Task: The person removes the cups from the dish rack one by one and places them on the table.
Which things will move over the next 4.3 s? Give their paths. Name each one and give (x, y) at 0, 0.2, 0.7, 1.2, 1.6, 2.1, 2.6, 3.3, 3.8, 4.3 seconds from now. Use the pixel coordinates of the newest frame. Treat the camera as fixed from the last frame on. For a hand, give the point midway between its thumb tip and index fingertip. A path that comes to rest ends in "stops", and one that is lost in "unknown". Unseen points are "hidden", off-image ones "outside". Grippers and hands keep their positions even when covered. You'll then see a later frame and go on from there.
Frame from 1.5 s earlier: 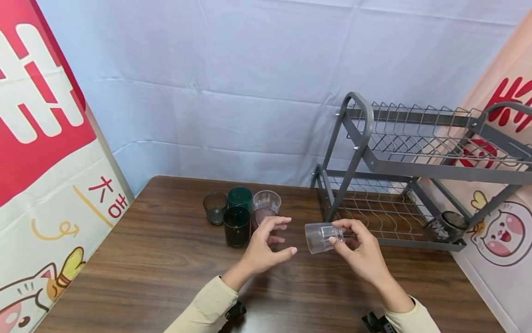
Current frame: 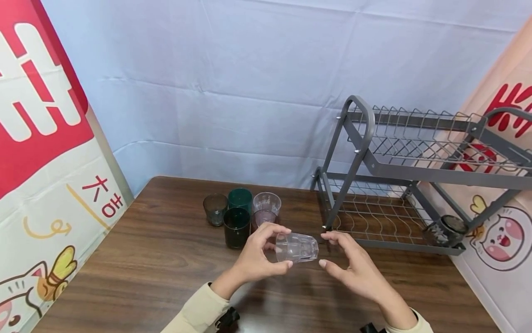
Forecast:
small clear glass cup: (297, 247) (286, 244) (273, 241) (257, 241) (247, 242) (233, 241) (224, 238) (213, 232) stops
left hand: (296, 247) (290, 244) (279, 242) (264, 240) (254, 243) (242, 243) (233, 239) (224, 233) (224, 229) (224, 228)
right hand: (328, 247) (332, 248) (343, 248) (357, 243) (371, 243) (388, 236) (399, 230) (423, 223) (435, 223) (439, 224)

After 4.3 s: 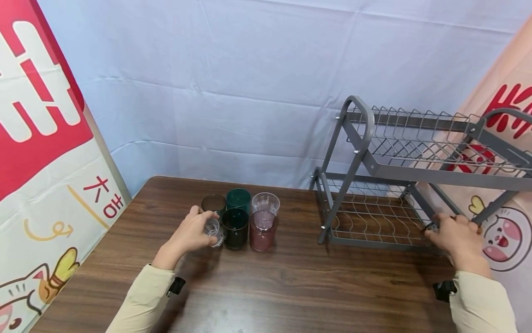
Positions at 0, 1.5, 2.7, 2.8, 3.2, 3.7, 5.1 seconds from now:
smoky gray glass cup: (434, 227) (435, 226) (419, 219) (416, 219) (408, 221) (396, 224) (352, 237)
left hand: (223, 228) (224, 227) (232, 231) (234, 231) (242, 235) (255, 239) (296, 244)
right hand: (437, 224) (440, 222) (420, 215) (417, 216) (408, 218) (397, 221) (359, 231)

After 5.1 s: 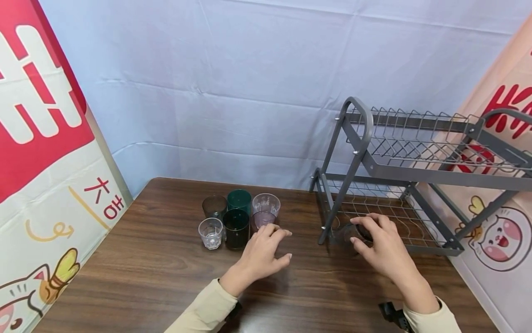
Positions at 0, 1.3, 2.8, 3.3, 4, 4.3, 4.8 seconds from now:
smoky gray glass cup: (349, 235) (312, 243) (266, 248) (243, 255) (215, 261) (202, 254) (191, 239)
left hand: (296, 244) (309, 241) (275, 244) (254, 250) (225, 252) (211, 245) (200, 233)
right hand: (358, 231) (333, 238) (308, 253) (290, 256) (264, 266) (254, 266) (241, 265)

